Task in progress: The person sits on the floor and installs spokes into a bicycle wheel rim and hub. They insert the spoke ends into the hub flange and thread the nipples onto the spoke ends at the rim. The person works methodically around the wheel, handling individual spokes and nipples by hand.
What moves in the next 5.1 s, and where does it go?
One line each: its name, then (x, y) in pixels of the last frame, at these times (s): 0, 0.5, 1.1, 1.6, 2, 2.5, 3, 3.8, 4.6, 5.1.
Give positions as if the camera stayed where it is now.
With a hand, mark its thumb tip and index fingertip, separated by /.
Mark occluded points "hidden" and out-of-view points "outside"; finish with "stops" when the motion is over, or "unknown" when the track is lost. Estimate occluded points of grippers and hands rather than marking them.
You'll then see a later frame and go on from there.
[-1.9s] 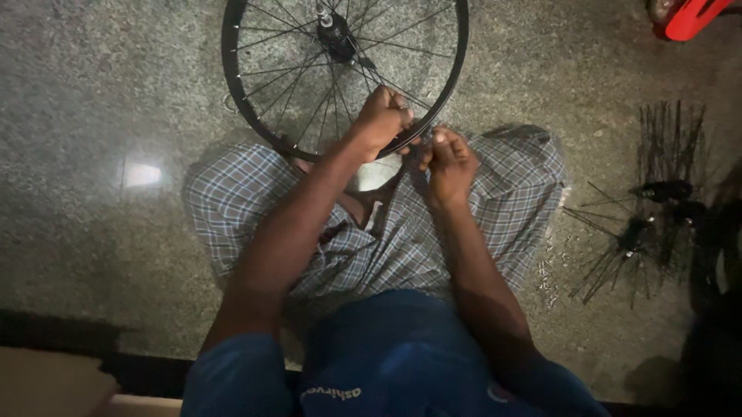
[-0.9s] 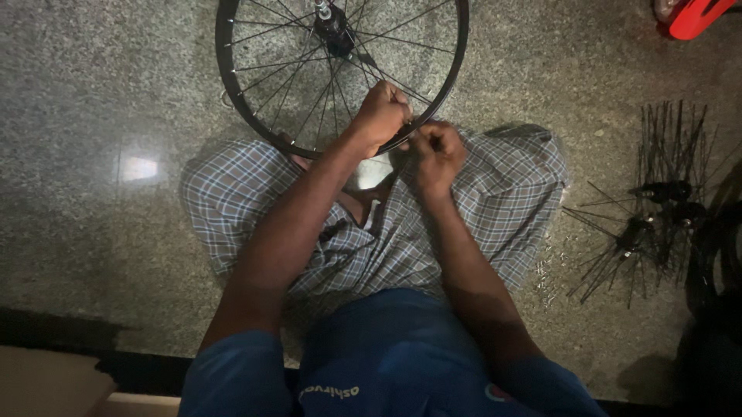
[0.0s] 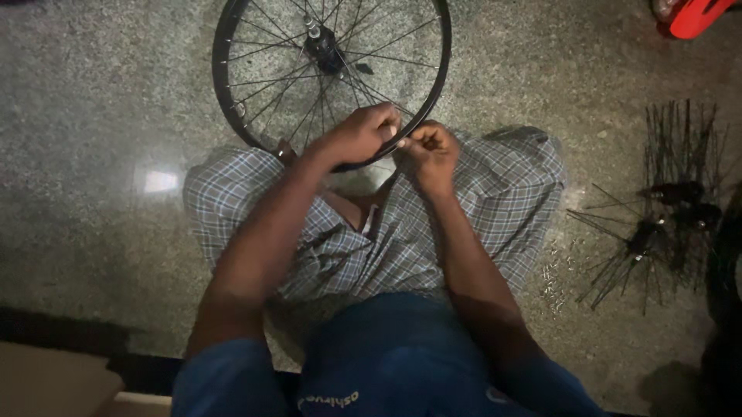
black spoked bicycle wheel: (330, 53) (336, 59) (337, 61) (333, 57) (332, 57) (329, 61) (321, 62) (349, 69) stops
left hand: (397, 131)/(395, 129) (409, 120)/(398, 126) (413, 131)/(404, 136) (406, 135)/(397, 140) (406, 139)/(405, 143) (394, 131)/(389, 121) (369, 128)/(373, 129) (433, 125)/(424, 117) (410, 142)/(408, 146) (419, 134)/(419, 146)
right hand: (401, 142)/(414, 142) (413, 144)/(421, 141) (416, 147)/(421, 143) (412, 152)/(419, 145) (410, 151)/(417, 144) (402, 152)/(408, 148) (399, 165)/(395, 159) (424, 111)/(426, 112) (454, 123)/(453, 120) (431, 153)/(435, 152)

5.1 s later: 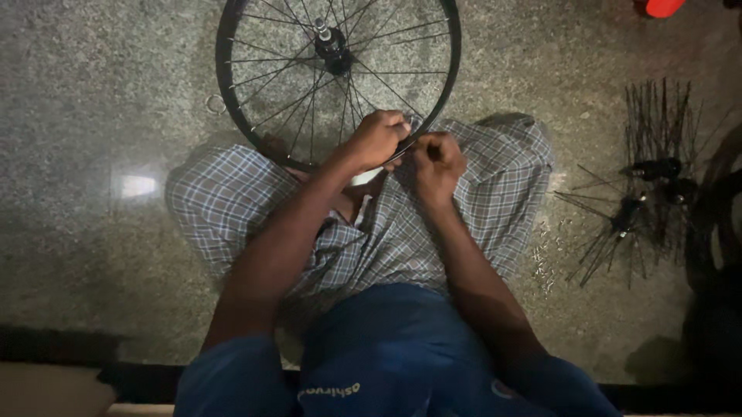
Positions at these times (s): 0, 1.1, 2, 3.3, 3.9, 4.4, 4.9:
black spoked bicycle wheel: (337, 53) (330, 41) (327, 23) (329, 28) (331, 14) (325, 20) (331, 15)
left hand: (409, 124)/(408, 136) (396, 118)/(390, 123) (401, 110)/(394, 112) (389, 112)/(389, 120) (393, 110)/(394, 117) (397, 106)/(391, 111) (393, 98)/(382, 109)
right hand: (421, 143)/(425, 142) (405, 138)/(407, 135) (402, 132)/(406, 131) (393, 129)/(396, 128) stops

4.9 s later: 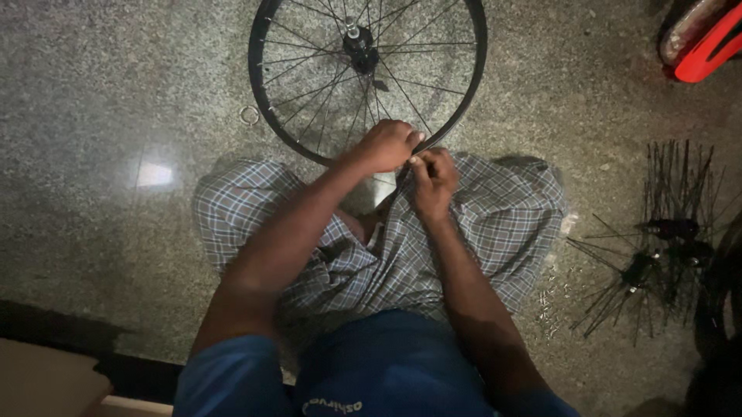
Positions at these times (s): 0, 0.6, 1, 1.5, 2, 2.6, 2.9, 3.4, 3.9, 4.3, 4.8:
left hand: (417, 133)/(404, 142) (415, 138)/(406, 142) (410, 140)/(400, 143) (378, 153)/(370, 142) (392, 86)/(369, 81) (376, 78)/(378, 90) (390, 123)/(390, 124) (401, 135)/(391, 126) (396, 131)/(390, 129) (405, 132)/(401, 124) (407, 122)/(408, 123)
right hand: (415, 159)/(420, 160) (412, 162)/(421, 157) (417, 162)/(423, 155) (438, 145)/(452, 128) (408, 159)/(423, 135) (409, 151)/(428, 126) (416, 149)/(427, 128) (415, 143)/(427, 124) (467, 123)/(457, 126) (449, 128)/(451, 124) (442, 129)/(448, 128)

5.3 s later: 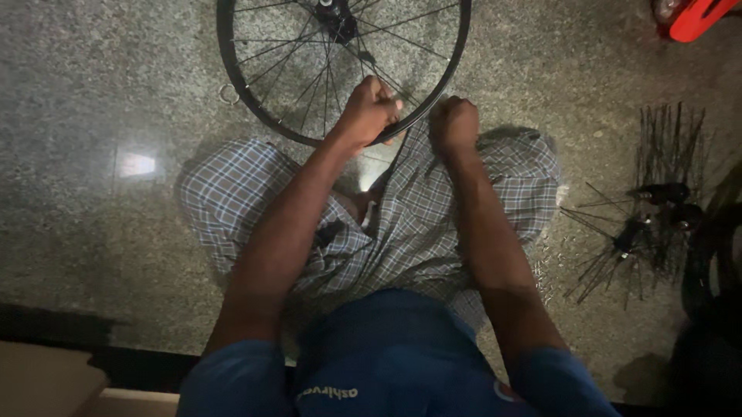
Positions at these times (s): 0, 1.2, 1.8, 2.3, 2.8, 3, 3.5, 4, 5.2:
black spoked bicycle wheel: (342, 23) (338, 20) (338, 22) (342, 21) (339, 30) (336, 32) (338, 27) (341, 26) (343, 39)
left hand: (402, 102)/(390, 96) (400, 100)/(391, 94) (401, 99)/(391, 95) (400, 104)/(390, 98) (401, 120)/(400, 118) (406, 113)/(395, 117) (402, 120)/(393, 126) (402, 122)/(396, 124) (408, 119)/(398, 123)
right hand: (438, 109)/(443, 113) (407, 131)/(411, 131) (402, 132)/(415, 131) (403, 130)/(408, 131) (404, 136)/(412, 135) (402, 137)/(412, 133) (404, 138)/(413, 135) stops

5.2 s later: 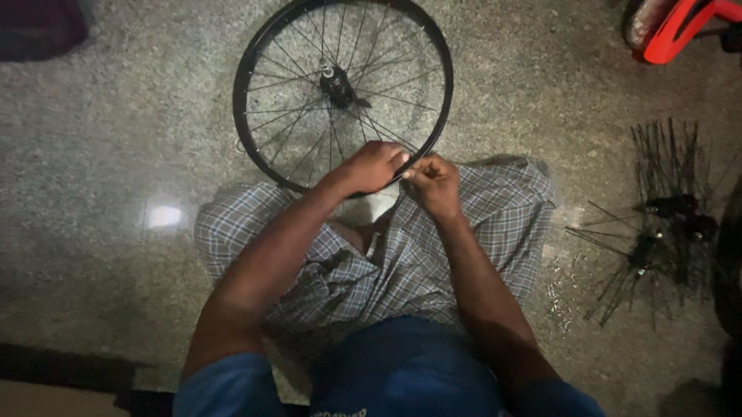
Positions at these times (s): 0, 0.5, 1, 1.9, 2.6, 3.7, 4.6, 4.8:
black spoked bicycle wheel: (342, 90) (338, 93) (328, 100) (332, 100) (322, 95) (322, 98) (323, 95) (325, 92)
left hand: (406, 152)/(397, 156) (403, 161)/(394, 167) (384, 153)/(384, 150) (401, 160)/(397, 162) (398, 153)/(397, 160) (397, 158)/(399, 165) (393, 154)/(387, 160) (394, 154)/(388, 163)
right hand: (406, 171)/(413, 170) (403, 175)/(410, 173) (379, 196)/(385, 194) (452, 125)/(454, 128) (419, 171)/(420, 165) (405, 171)/(415, 166) (399, 171)/(404, 169) (400, 171)/(404, 169)

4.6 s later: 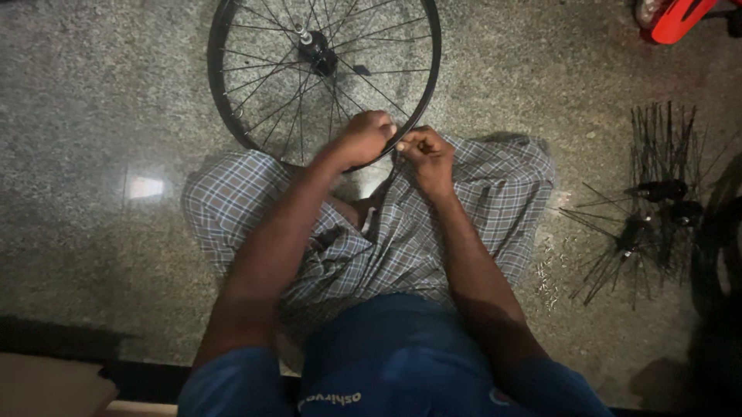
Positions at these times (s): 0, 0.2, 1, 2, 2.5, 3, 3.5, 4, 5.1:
black spoked bicycle wheel: (322, 54) (324, 51) (325, 49) (326, 45) (329, 41) (336, 30) (321, 32) (299, 54) (303, 54)
left hand: (394, 126)/(387, 132) (395, 126)/(388, 135) (395, 128)/(389, 134) (386, 124)/(373, 132) (377, 134)/(368, 137) (358, 84)/(355, 88) (361, 57)/(363, 48) (335, 76)/(346, 77) (367, 117)/(357, 115)
right hand: (400, 144)/(405, 143) (401, 145)/(406, 143) (400, 143)/(404, 141) (397, 148)/(398, 145) (433, 94)/(432, 81) (407, 129)/(425, 100) (393, 140)/(422, 107) (388, 138)/(399, 115) (397, 132)/(407, 107)

